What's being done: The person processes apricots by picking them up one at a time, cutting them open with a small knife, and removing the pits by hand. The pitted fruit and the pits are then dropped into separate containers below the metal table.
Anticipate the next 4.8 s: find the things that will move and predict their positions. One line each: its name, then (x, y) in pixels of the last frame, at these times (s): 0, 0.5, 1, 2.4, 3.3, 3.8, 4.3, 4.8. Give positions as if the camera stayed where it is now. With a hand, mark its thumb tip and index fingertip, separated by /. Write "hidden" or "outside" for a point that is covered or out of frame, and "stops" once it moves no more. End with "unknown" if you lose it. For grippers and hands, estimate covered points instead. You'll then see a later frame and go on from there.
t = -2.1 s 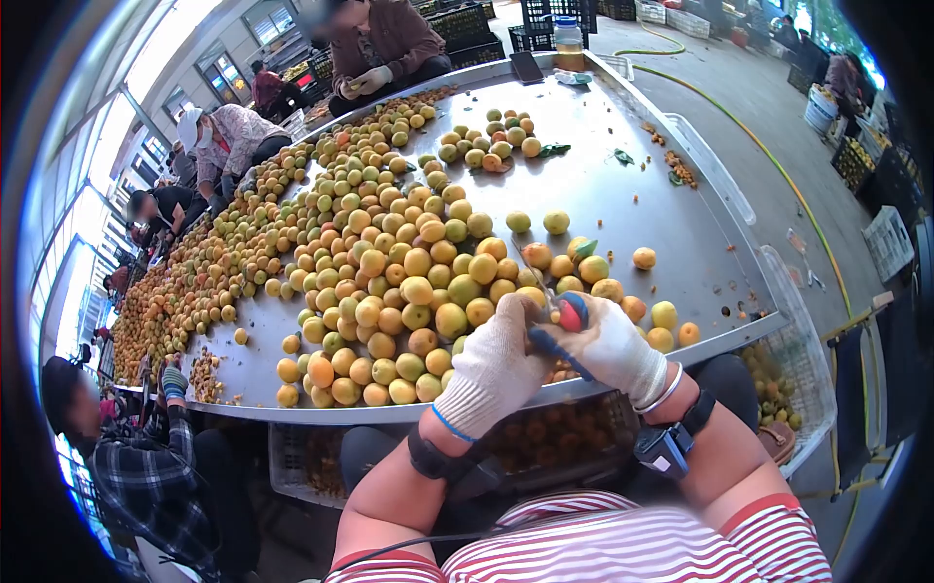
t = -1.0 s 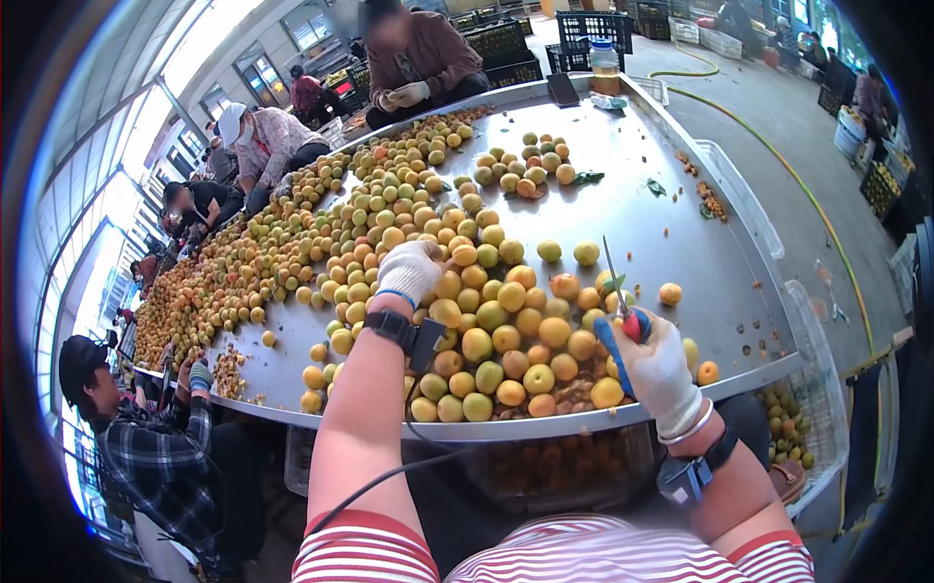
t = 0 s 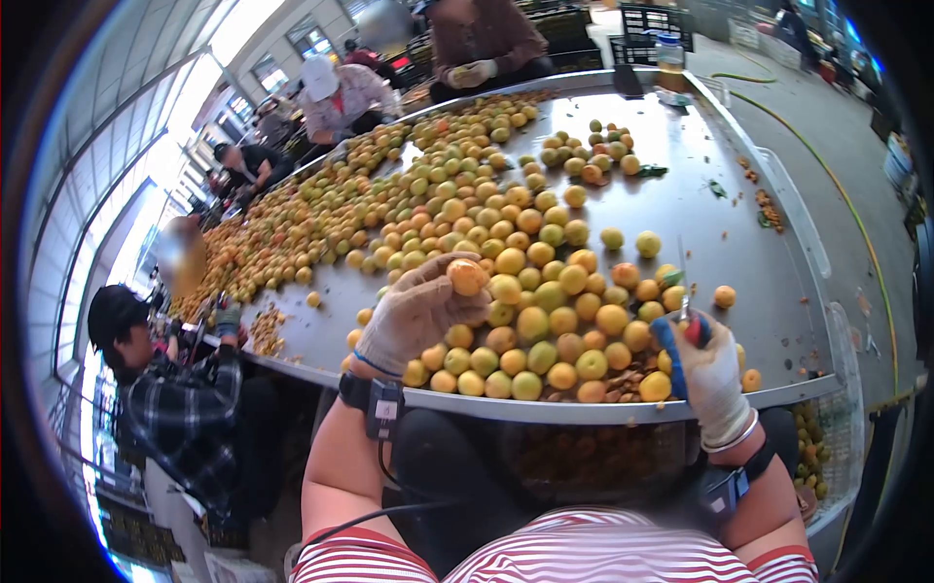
curved knife with red handle: (689, 318) (672, 331) (667, 334) (691, 290) (689, 310) (667, 342) (655, 342) (693, 304)
small orange apricot: (466, 277) (353, 443) (299, 496) hidden hidden hidden hidden hidden
yellow apricot: (550, 296) (550, 296) (550, 296) hidden (602, 314) (607, 341) (603, 342) (619, 318)
left hand: (445, 279)/(472, 256) (317, 442)/(371, 413) (274, 489)/(312, 492) (587, 295)/(565, 266) (597, 304)/(642, 291) (616, 312)/(641, 316) (625, 324)/(634, 319) (627, 311)/(640, 283)
right hand: (660, 326)/(662, 324) (644, 338)/(646, 335) (638, 340)/(639, 343) (677, 307)/(681, 301) (695, 325)/(674, 331) (673, 357)/(653, 368) (647, 355)/(644, 353) (709, 299)/(678, 348)

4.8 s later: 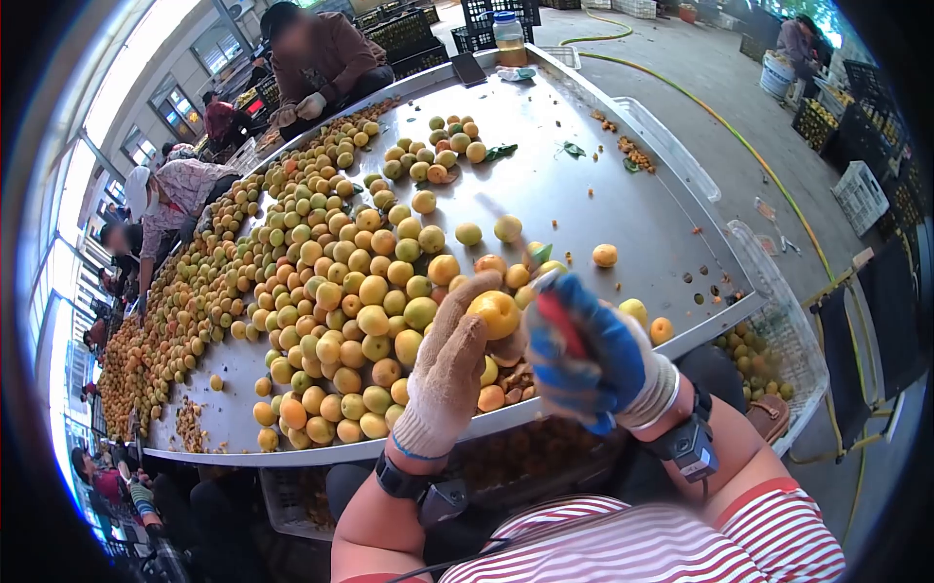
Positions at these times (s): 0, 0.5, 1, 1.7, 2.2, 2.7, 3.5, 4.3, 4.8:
curved knife with red handle: (546, 289) (536, 344) (510, 378) (504, 372) (487, 375) (509, 317) (532, 355) (732, 307) (684, 304)
yellow apricot: (493, 315) (467, 325) (451, 336) (461, 329) (401, 309) (480, 356) (486, 355) (552, 395) (561, 383)
left hand: (474, 317)/(487, 279) (486, 364)/(448, 275) (464, 369)/(438, 287) (472, 356)/(461, 291) (397, 327)/(416, 280) (476, 366)/(464, 317) (444, 311)/(500, 330) (560, 410)/(571, 351) (555, 399)/(556, 340)
right hand: (565, 276)/(542, 343) (540, 365)/(528, 353) (513, 390)/(516, 370) (506, 391)/(506, 364) (495, 387)/(502, 372) (495, 348)/(493, 328) (505, 392)/(512, 367) (662, 293)/(625, 361) (599, 298)/(588, 321)

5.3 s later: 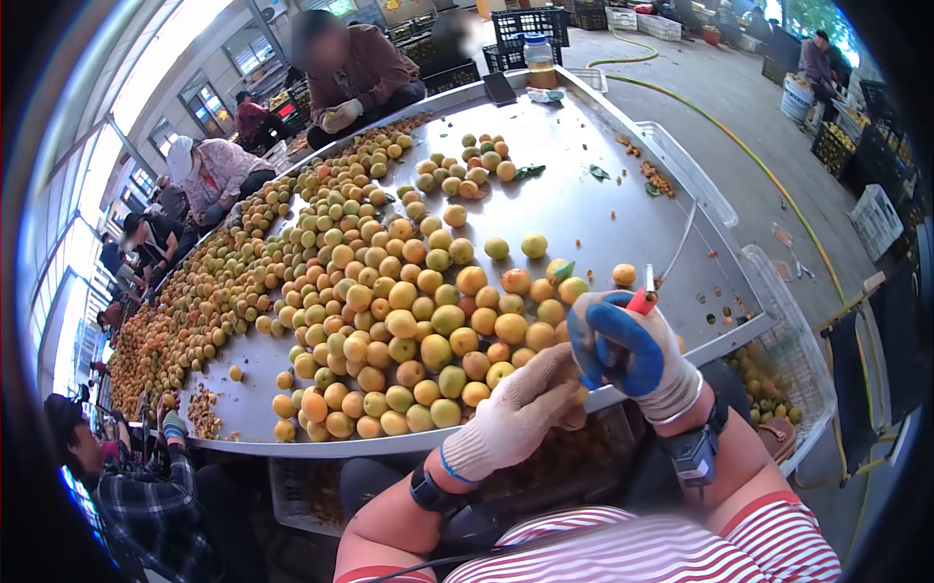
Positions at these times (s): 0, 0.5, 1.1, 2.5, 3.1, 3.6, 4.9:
curved knife with red handle: (649, 287) (654, 306) (650, 308) (657, 243) (602, 253) (543, 331) (530, 346)
yellow apricot: (578, 391) hidden hidden (571, 445) hidden hidden hidden
yellow-orange apricot: (511, 328) (511, 328) (511, 328) (511, 328) (525, 342) (494, 353) (500, 358)
left hand: (572, 389)/(585, 354) (568, 388)/(573, 338) (578, 406)/(588, 355) (562, 416)/(561, 398) (538, 364)/(530, 330) (494, 358)/(513, 321) (524, 365)/(507, 335)
right hand: (599, 300)/(592, 344) (587, 315)/(587, 355) (585, 323)/(591, 354) (619, 244)/(613, 266) (588, 275)/(582, 277) (556, 338)/(538, 344) (538, 348)/(521, 383)

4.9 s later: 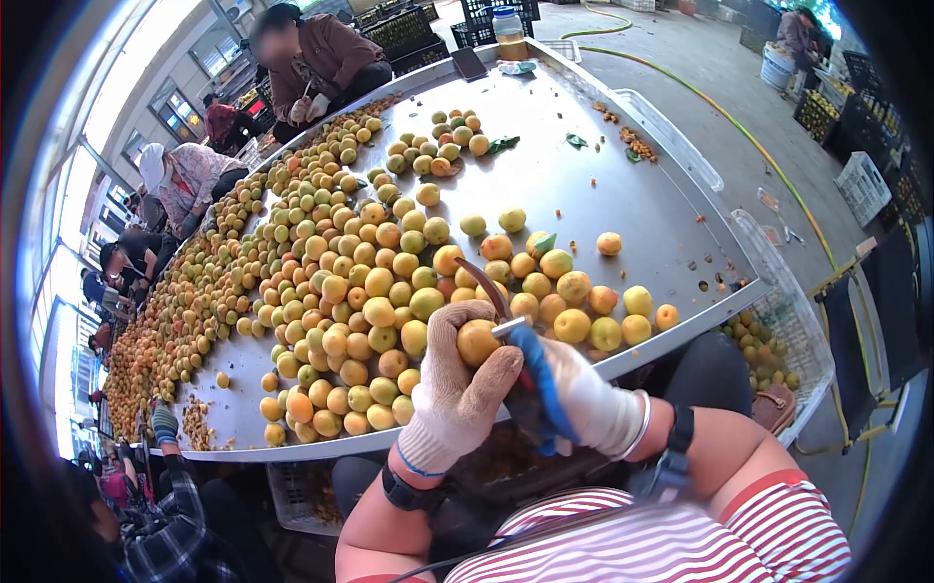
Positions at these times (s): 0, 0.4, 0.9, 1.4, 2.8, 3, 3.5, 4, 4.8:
curved knife with red handle: (511, 328) (548, 297) (516, 351) (505, 374) (508, 360) (494, 366) (515, 310) (534, 319) (674, 289)
yellow-orange apricot: (480, 343) (455, 334) (439, 333) (440, 347) (467, 324) (446, 321) (429, 325) (506, 348) (497, 358)
left hand: (505, 351)/(485, 317) (472, 346)/(466, 293) (447, 343)/(466, 302) (433, 383)/(480, 307) (466, 333)/(473, 291) (448, 335)/(445, 292) (420, 341)/(419, 293) (499, 348)/(515, 335) (457, 357)/(515, 327)
right hand: (519, 330)/(504, 369) (570, 295)/(551, 367) (524, 369)/(508, 361) (517, 389)/(499, 369) (512, 375)/(508, 356) (508, 377)/(506, 361) (504, 340)/(497, 333) (507, 350)/(519, 332) (590, 324)/(591, 343)

